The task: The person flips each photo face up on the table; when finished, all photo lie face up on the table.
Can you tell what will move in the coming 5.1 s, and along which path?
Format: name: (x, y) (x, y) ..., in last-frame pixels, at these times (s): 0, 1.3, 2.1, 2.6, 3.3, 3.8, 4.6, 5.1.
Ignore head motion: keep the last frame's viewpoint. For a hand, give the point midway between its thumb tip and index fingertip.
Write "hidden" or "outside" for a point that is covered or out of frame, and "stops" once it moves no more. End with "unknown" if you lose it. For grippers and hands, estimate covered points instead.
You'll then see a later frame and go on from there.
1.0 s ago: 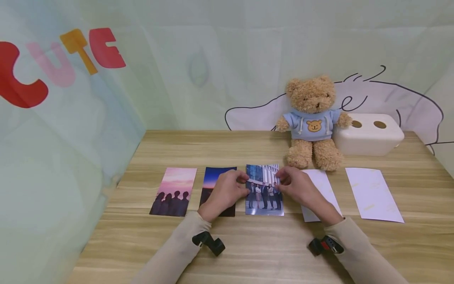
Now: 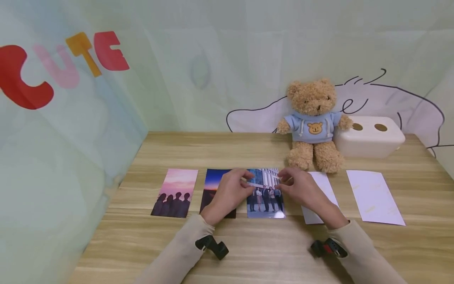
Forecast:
left hand: (246, 182) (302, 202) (306, 212) (303, 208) (303, 206) (304, 208) (305, 201) (306, 196)
right hand: (268, 181) (309, 181) (316, 186) (320, 186) (322, 191) (323, 192) (318, 182) (313, 175)

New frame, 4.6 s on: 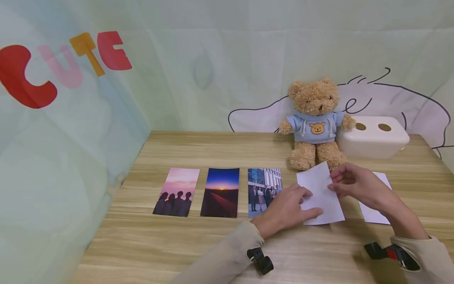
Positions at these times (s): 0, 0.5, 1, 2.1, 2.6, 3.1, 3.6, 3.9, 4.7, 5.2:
family portrait photo: (320, 194) (319, 191) (314, 192) (318, 194) (315, 197) (313, 201) (311, 197) (310, 195) stops
left hand: (307, 201) (308, 197) (304, 187) (293, 193) (288, 192) (286, 196) (286, 194) (285, 194) (293, 189) (331, 199)
right hand: (319, 182) (314, 175) (307, 180) (315, 186) (318, 194) (316, 196) (315, 193) (314, 191) (327, 183) (357, 173)

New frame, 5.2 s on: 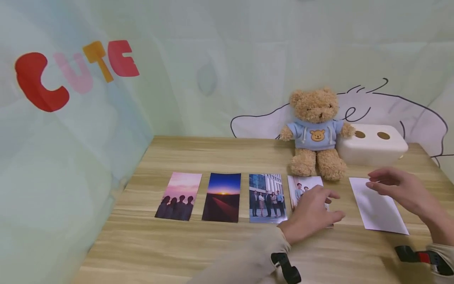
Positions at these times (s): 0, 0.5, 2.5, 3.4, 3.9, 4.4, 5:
red autumn foliage photo: (377, 205) (377, 205) (381, 201) (376, 195) (380, 198) (378, 194) (380, 207)
left hand: (331, 204) (359, 208) (362, 212) (369, 193) (356, 191) (351, 189) (351, 203)
right hand: (356, 179) (373, 181) (386, 191) (369, 180) (366, 184) (374, 183) (374, 192)

